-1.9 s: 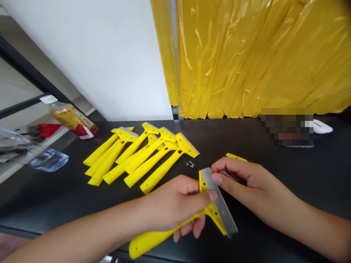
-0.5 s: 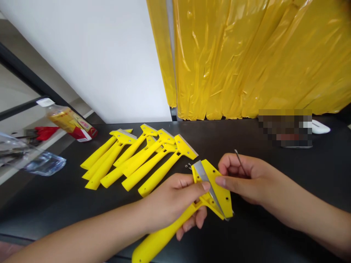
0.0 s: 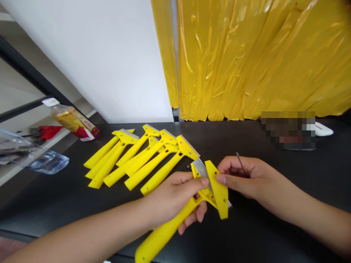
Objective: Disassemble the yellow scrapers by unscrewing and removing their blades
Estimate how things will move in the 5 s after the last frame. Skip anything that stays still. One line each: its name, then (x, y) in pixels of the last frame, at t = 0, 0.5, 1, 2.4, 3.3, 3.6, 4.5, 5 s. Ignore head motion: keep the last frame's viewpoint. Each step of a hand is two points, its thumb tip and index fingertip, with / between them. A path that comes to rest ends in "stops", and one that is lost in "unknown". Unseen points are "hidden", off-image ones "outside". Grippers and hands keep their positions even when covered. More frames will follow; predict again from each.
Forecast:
yellow scraper with metal blade: (185, 212) (185, 211) (185, 211) (183, 208) (185, 209) (185, 211) (204, 191) (205, 214)
yellow blade cover plate: (218, 188) (225, 190) (231, 191) (209, 178) (205, 178) (206, 179) (215, 193) (223, 205)
small screwdriver with red and blue handle: (242, 167) (242, 178) (242, 188) (220, 171) (220, 171) (218, 177) (239, 166) (236, 174)
left hand: (209, 179)/(210, 202) (208, 178)/(211, 201) (208, 179)/(209, 203) (201, 171)/(206, 199) (206, 176)/(207, 188) (207, 176)/(206, 186) (198, 194)/(210, 188) (228, 229)/(222, 187)

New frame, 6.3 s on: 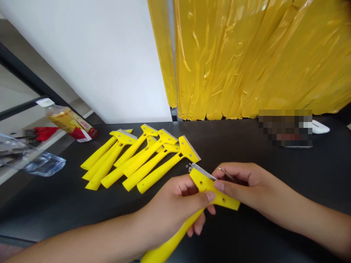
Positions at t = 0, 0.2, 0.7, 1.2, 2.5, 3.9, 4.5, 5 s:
yellow scraper with metal blade: (192, 218) (186, 207) (186, 209) (185, 208) (185, 202) (172, 182) (173, 188) (184, 198)
yellow blade cover plate: (213, 190) (204, 175) (203, 175) (204, 176) (203, 173) (184, 151) (187, 155) (202, 167)
small screwdriver with red and blue handle: (229, 176) (235, 172) (236, 168) (242, 169) (254, 175) (219, 189) (228, 177) (238, 164)
left hand: (220, 190)/(212, 199) (209, 176)/(205, 188) (207, 175)/(204, 195) (207, 178)/(204, 201) (207, 175)/(202, 196) (190, 152)/(186, 163) (191, 156)/(189, 171) (205, 169)/(203, 183)
right hand: (210, 186)/(215, 195) (212, 183)/(215, 190) (215, 178)/(217, 188) (217, 183)/(229, 193) (223, 179)/(225, 191) (219, 178)/(196, 168) (212, 174)/(214, 178) (214, 173)/(217, 183)

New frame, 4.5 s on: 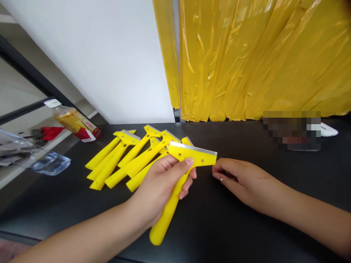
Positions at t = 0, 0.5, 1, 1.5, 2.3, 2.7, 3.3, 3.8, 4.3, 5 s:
yellow scraper with metal blade: (177, 189) (188, 200) (186, 197) (186, 198) (177, 188) (179, 191) (188, 201) (186, 202) (186, 203) (172, 184)
yellow blade cover plate: (191, 156) (207, 169) (202, 166) (203, 168) (190, 154) (194, 158) (205, 169) (204, 170) (201, 169) (180, 150)
small screwdriver with red and blue handle: (232, 179) (243, 166) (246, 176) (250, 173) (225, 192) (217, 197) (249, 163) (254, 166) (254, 166) (215, 168)
left hand: (196, 158)/(193, 172) (209, 171)/(207, 185) (207, 168)/(204, 180) (208, 170)/(205, 184) (197, 157)/(193, 169) (199, 159)/(195, 173) (208, 170)/(206, 183) (209, 172)/(206, 184) (212, 174)/(208, 191) (192, 152)/(189, 168)
right hand: (216, 176)/(217, 180) (218, 175)/(221, 185) (232, 163)/(221, 179) (232, 168)/(220, 178) (219, 174)/(206, 168) (212, 187)/(203, 187) (221, 172)/(227, 182) (228, 175)/(225, 185) (222, 172)/(231, 187) (221, 170)/(217, 172)

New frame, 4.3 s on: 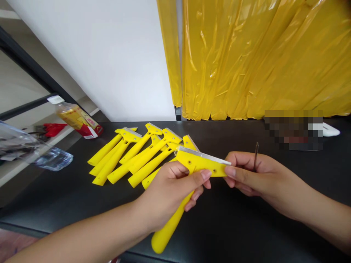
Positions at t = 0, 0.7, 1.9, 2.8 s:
yellow scraper with metal blade: (187, 199) (173, 180) stops
yellow blade cover plate: (202, 166) (182, 147) stops
small screwdriver with red and blue handle: (255, 164) (215, 166) (222, 169) (242, 165)
left hand: (213, 170)/(209, 188) (194, 149)/(190, 164) (194, 149)/(190, 164) (189, 152)/(189, 160)
right hand: (223, 169)/(232, 184) (222, 168)/(217, 170) (223, 172)/(216, 173) (235, 166)/(231, 166)

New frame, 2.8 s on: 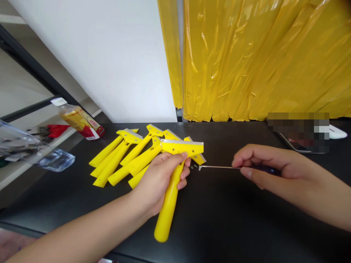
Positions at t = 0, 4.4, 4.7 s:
yellow blade cover plate: (182, 149) (191, 159) (191, 158)
small screwdriver with red and blue handle: (244, 168) (241, 183) (242, 176)
small metal screw: (200, 168) (205, 162) (204, 162)
left hand: (190, 154)/(190, 162) (199, 165)/(188, 185) (199, 165)/(188, 185)
right hand: (237, 169)/(233, 169) (242, 190)/(246, 186) (245, 185)/(246, 179)

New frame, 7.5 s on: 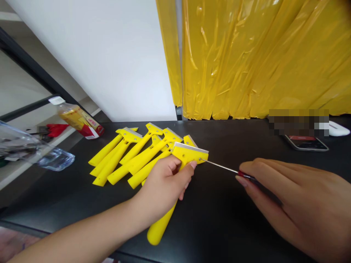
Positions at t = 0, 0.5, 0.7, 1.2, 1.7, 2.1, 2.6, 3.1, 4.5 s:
yellow scraper with metal blade: (175, 188) (175, 190) (175, 190) (171, 167) (174, 173) (176, 174) (195, 206) (193, 196) (195, 185)
small screwdriver with red and blue handle: (240, 173) (234, 176) (232, 176) (224, 158) (206, 195) (209, 199) (237, 152) (239, 147) (238, 157)
left hand: (197, 161)/(187, 182) (199, 163)/(189, 182) (198, 163)/(188, 183) (181, 138)/(182, 147) (181, 140)/(184, 146) (182, 142)/(191, 149) (212, 179)/(220, 189) (211, 174)/(220, 188) (213, 179)/(214, 193)
right hand: (243, 184)/(240, 180) (240, 187)/(239, 186) (237, 186)/(250, 199) (235, 168)/(228, 169) (214, 182)/(195, 173) (211, 183)/(206, 188) (209, 164)/(212, 175) (217, 158)/(208, 179) (219, 170)/(202, 167)

